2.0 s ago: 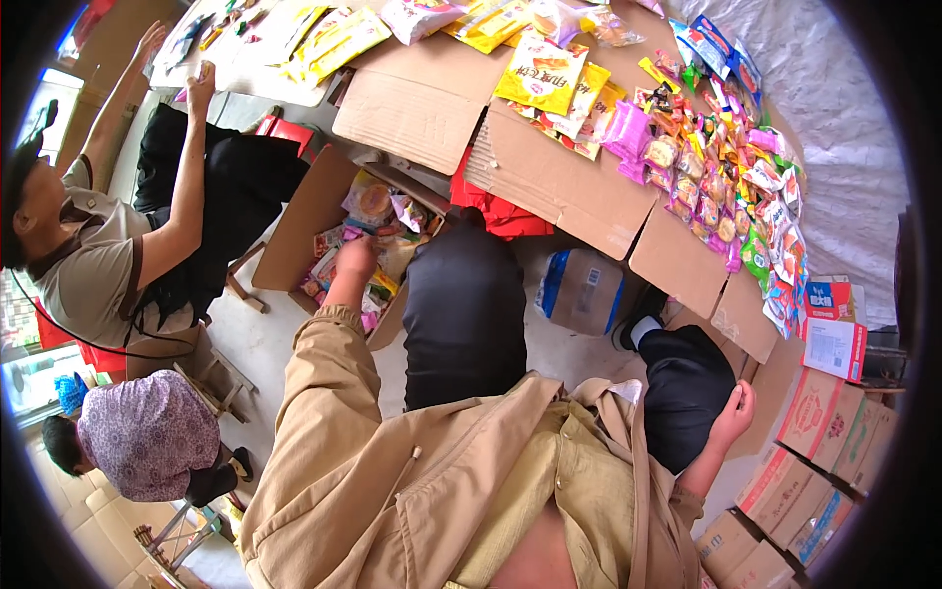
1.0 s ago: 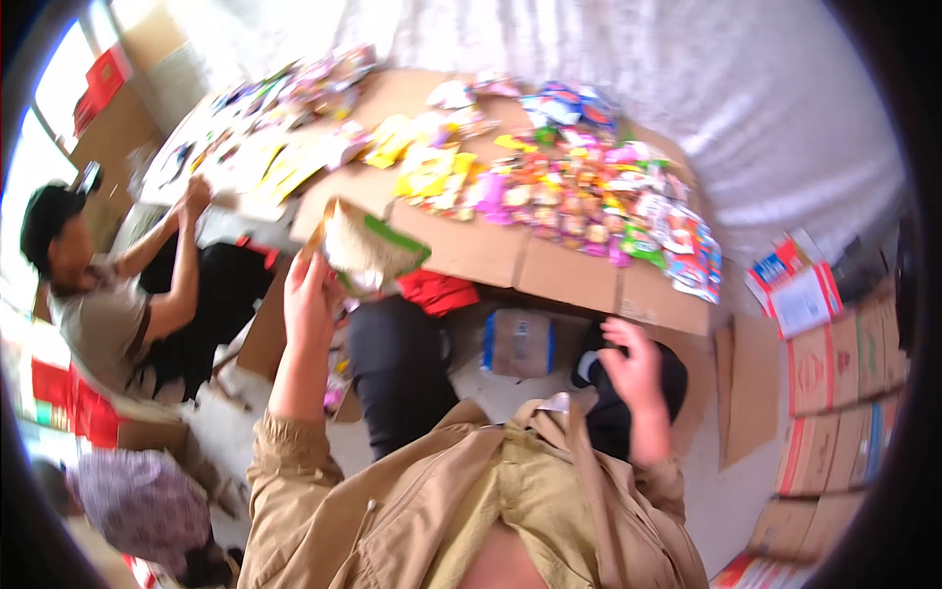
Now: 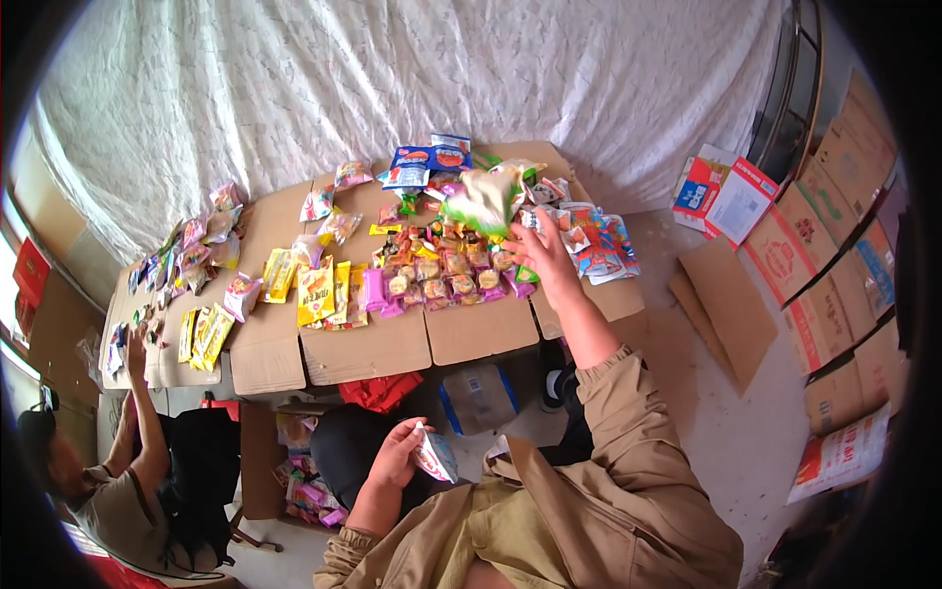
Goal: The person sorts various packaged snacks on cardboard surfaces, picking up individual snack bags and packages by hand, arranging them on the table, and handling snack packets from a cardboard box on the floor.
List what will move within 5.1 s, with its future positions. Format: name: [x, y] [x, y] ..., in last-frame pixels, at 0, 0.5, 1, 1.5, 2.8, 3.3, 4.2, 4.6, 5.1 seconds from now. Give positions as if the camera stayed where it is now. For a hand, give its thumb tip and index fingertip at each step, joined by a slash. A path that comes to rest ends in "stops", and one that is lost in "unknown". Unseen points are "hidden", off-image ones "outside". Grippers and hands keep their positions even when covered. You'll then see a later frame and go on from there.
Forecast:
green and cream snack bag: [483, 202] [461, 176] stops
white, red and blue snack pouch: [434, 455] [427, 396] [458, 430] [316, 218] [311, 212] stops
left hand: [418, 429]/[425, 421] [389, 413]/[397, 386] [323, 417]/[340, 391] [337, 413]/[354, 387] [318, 391]/[347, 381] [347, 491]/[328, 489] [375, 509]/[348, 500] [379, 506]/[351, 501] [356, 508]/[330, 511]
right hand: [523, 233]/[529, 214] [435, 416]/[430, 396] [470, 434]/[459, 415] [441, 373]/[434, 359] [529, 369]/[529, 355] [528, 379]/[526, 366] [536, 377]/[531, 363] [525, 375]/[520, 360] [531, 376]/[523, 361]

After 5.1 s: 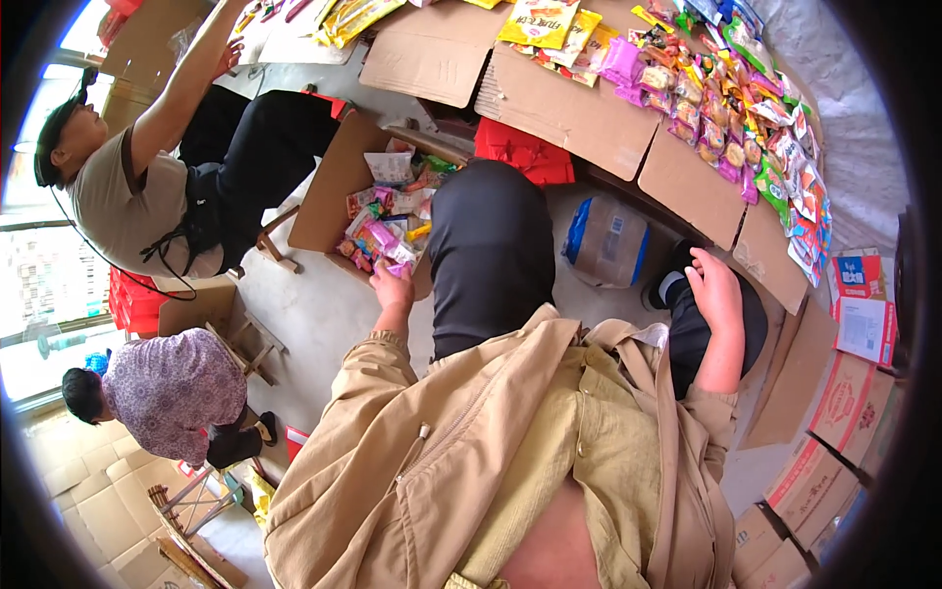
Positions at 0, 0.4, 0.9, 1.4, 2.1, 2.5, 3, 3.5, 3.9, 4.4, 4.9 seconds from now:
small white snack packet: hidden hidden hidden [386, 236] [458, 187] [580, 256] [624, 249] [807, 171] stops
pink wrapped snack bar: [386, 239] [389, 240] [386, 230] [370, 239] [498, 157] [625, 234] [591, 258] [610, 253] [623, 254] [625, 257] [694, 91]
pink wrapped round cake: hidden hidden hidden hidden [491, 200] [552, 278] [559, 281] [564, 277] [576, 272] [579, 271] hidden
left hand: [410, 267]/[381, 257] [415, 262]/[373, 246] [422, 252]/[376, 231] [385, 251]/[369, 234] [446, 178]/[489, 163] [545, 214]/[592, 228] [552, 226]/[585, 244] [560, 234]/[584, 249] [569, 227]/[595, 248] [571, 229]/[595, 248] [554, 100]/[597, 116]
right hand: [690, 271]/[694, 251] [695, 283]/[700, 264] [693, 280]/[697, 262] [685, 268]/[689, 248] [608, 297]/[615, 255] [591, 295]/[613, 251] [659, 281]/[649, 243] [802, 193]/[818, 184] [628, 238]/[607, 227] [649, 237]/[617, 229] [655, 233]/[628, 225]

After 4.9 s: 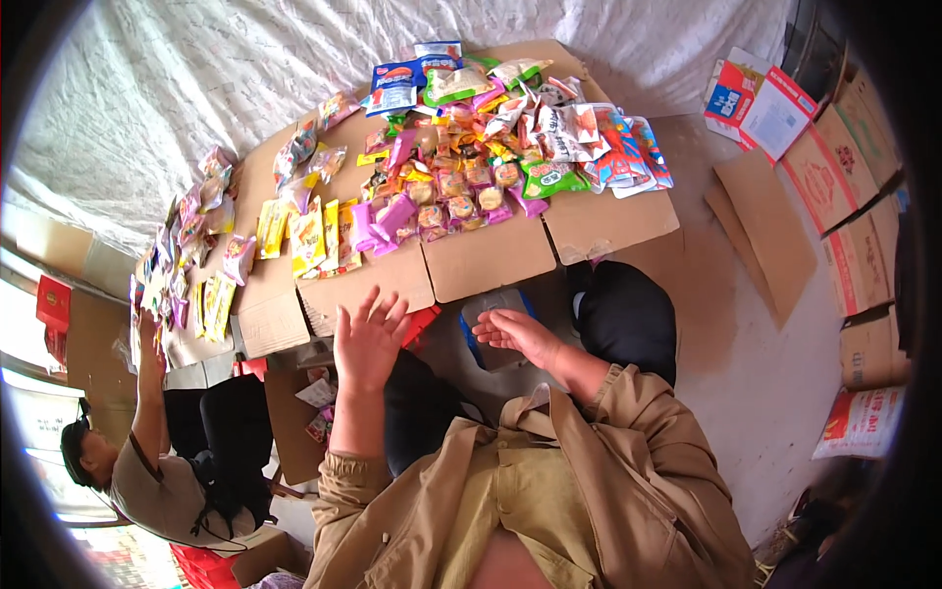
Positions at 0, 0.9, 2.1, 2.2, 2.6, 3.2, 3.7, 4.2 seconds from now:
pink wrapped snack bar: [395, 216] [415, 285] [419, 221] [419, 221] [413, 224] [408, 221] [405, 203] [404, 205]
left hand: [336, 306]/[372, 287] [359, 313]/[397, 295] [347, 319]/[377, 300] [348, 318]/[377, 299] [348, 319]/[380, 300] [346, 317]/[377, 300] [343, 318]/[376, 300] [341, 324]/[372, 305]
right hand: [494, 311]/[478, 319] [434, 297]/[424, 302] [432, 258]/[427, 252] [435, 243]/[431, 246] [428, 233]/[423, 241] [431, 233]/[428, 236] [417, 244]/[415, 240] [480, 238]/[473, 238]

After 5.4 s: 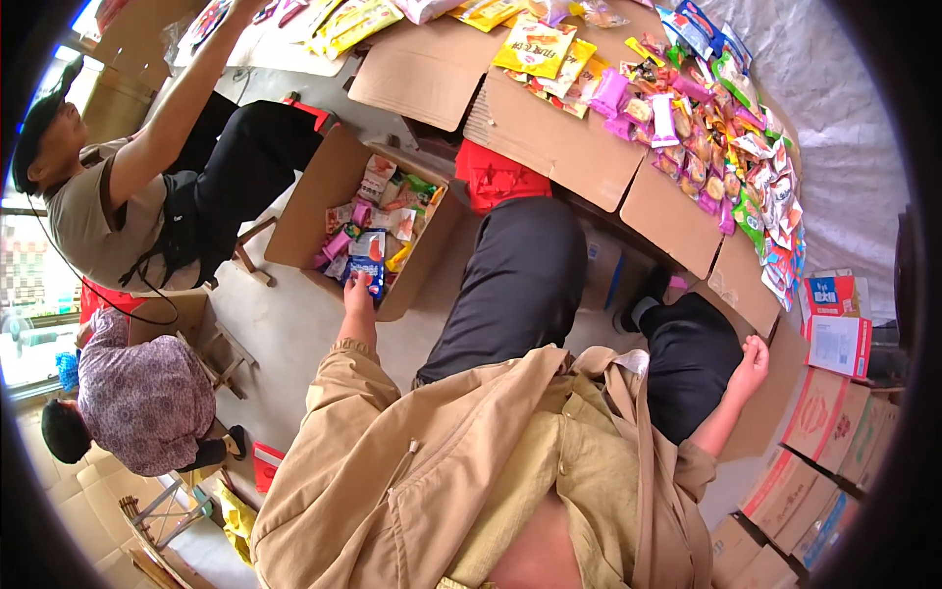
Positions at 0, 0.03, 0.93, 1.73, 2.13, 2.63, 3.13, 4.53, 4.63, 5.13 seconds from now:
blue snack bag: [365, 274] [365, 274] [359, 258] [368, 225] [385, 232] [436, 201] [531, 246] [578, 272] [599, 268] [675, 19]
white and brown snack packet: hidden hidden hidden hidden [396, 217] [486, 215] [618, 264] [769, 148] stops
left hand: [359, 268]/[360, 272] [364, 266]/[361, 266] [360, 274]/[352, 265] [373, 246]/[377, 223] [374, 240]/[372, 222] [454, 211]/[483, 197] [543, 265]/[568, 236] [532, 226]/[553, 197] [531, 225]/[553, 197] [534, 227]/[563, 208]
right hand: [754, 340]/[752, 336] [755, 341]/[752, 337] [759, 355]/[756, 353] [756, 346]/[754, 345] [754, 342]/[752, 339] [716, 320]/[717, 313] [619, 286]/[647, 244] [604, 272]/[605, 259] [621, 260]/[622, 248] [653, 264]/[651, 240]

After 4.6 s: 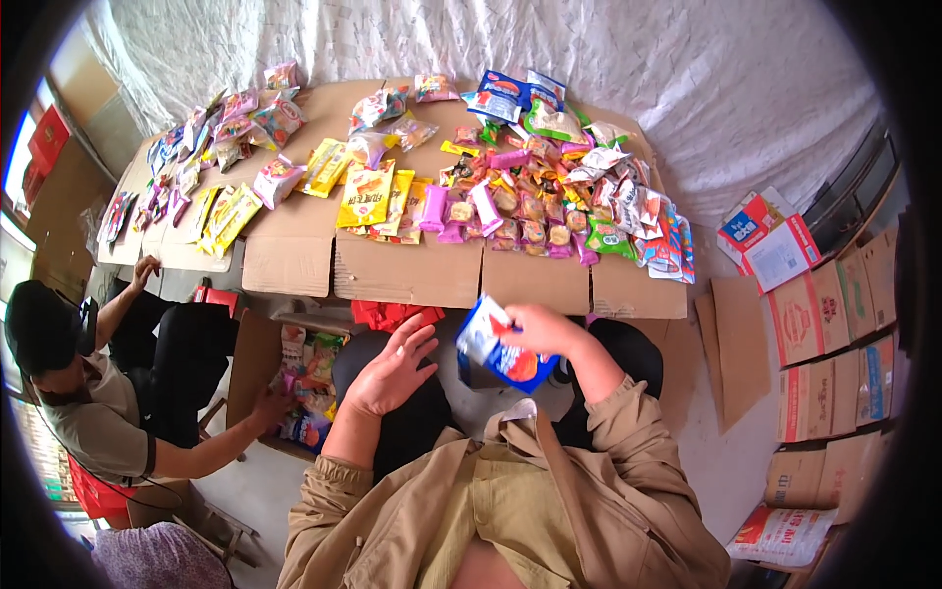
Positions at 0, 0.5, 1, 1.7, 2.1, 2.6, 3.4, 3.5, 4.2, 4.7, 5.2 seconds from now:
blue snack bag: [505, 346] [477, 94] stops
bright green snack bag: hidden hidden hidden [332, 347] [332, 347] [332, 347] [332, 350] [332, 350] [276, 372] [282, 323] [449, 330]
clear pastry packet with yellow and purple edge: hidden hidden hidden hidden hidden hidden hidden hidden [305, 394] [310, 361] [411, 396]
left hand: [400, 352]/[419, 316] [400, 353]/[427, 323] [407, 346]/[436, 321] [282, 419]/[294, 416] [325, 414]/[311, 417] [324, 403]/[320, 404] [334, 374]/[334, 368] [330, 370]/[326, 362] [286, 393]/[282, 387] [284, 357]/[282, 332] [398, 374]/[403, 346]
right hand: [502, 338]/[500, 326] [527, 328]/[518, 309] [622, 335]/[627, 320] [641, 330]/[645, 320] [645, 331]/[648, 324] [646, 331]/[649, 324] [644, 333]/[647, 324] [642, 331]/[646, 323] [633, 326]/[638, 316] [519, 362]/[513, 340] [479, 347]/[473, 344]

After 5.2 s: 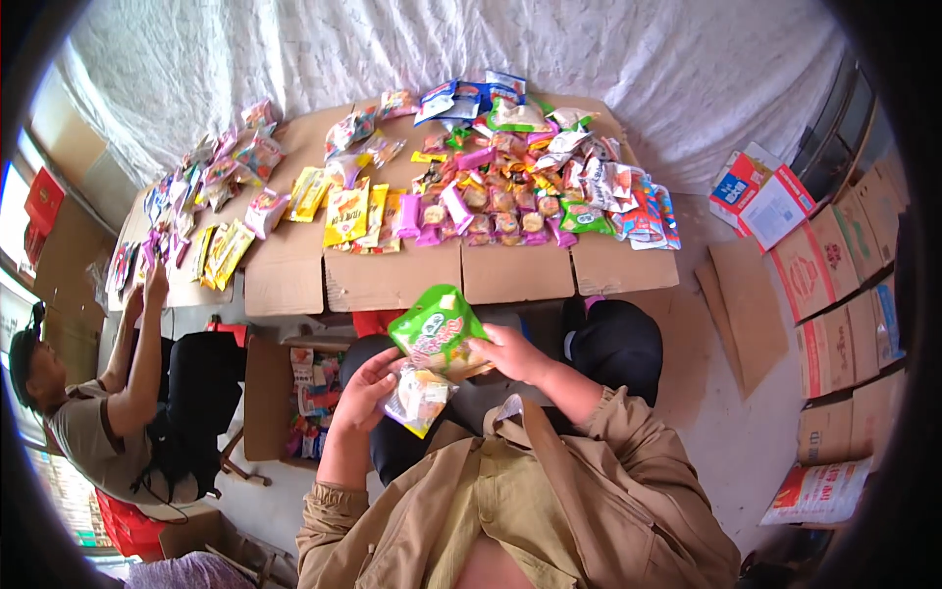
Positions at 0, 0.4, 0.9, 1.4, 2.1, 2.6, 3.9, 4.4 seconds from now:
bright green snack bag: [440, 330] [525, 148] [534, 126] stops
clear pastry packet with yellow and purple edge: [415, 399] [395, 397] [411, 371] [461, 353] [412, 175] stops
left hand: [395, 376]/[397, 349] [376, 380]/[376, 353] [381, 370]/[385, 343] [363, 368]/[378, 343] [354, 371]/[371, 345] [354, 364]/[376, 338] [376, 356]/[397, 331] [371, 362]/[392, 334]
right hand: [469, 342]/[464, 340] [564, 190]/[551, 175] [435, 362]/[429, 351] [473, 338]/[472, 337] [487, 336]/[474, 321] [603, 296]/[602, 290] unknown

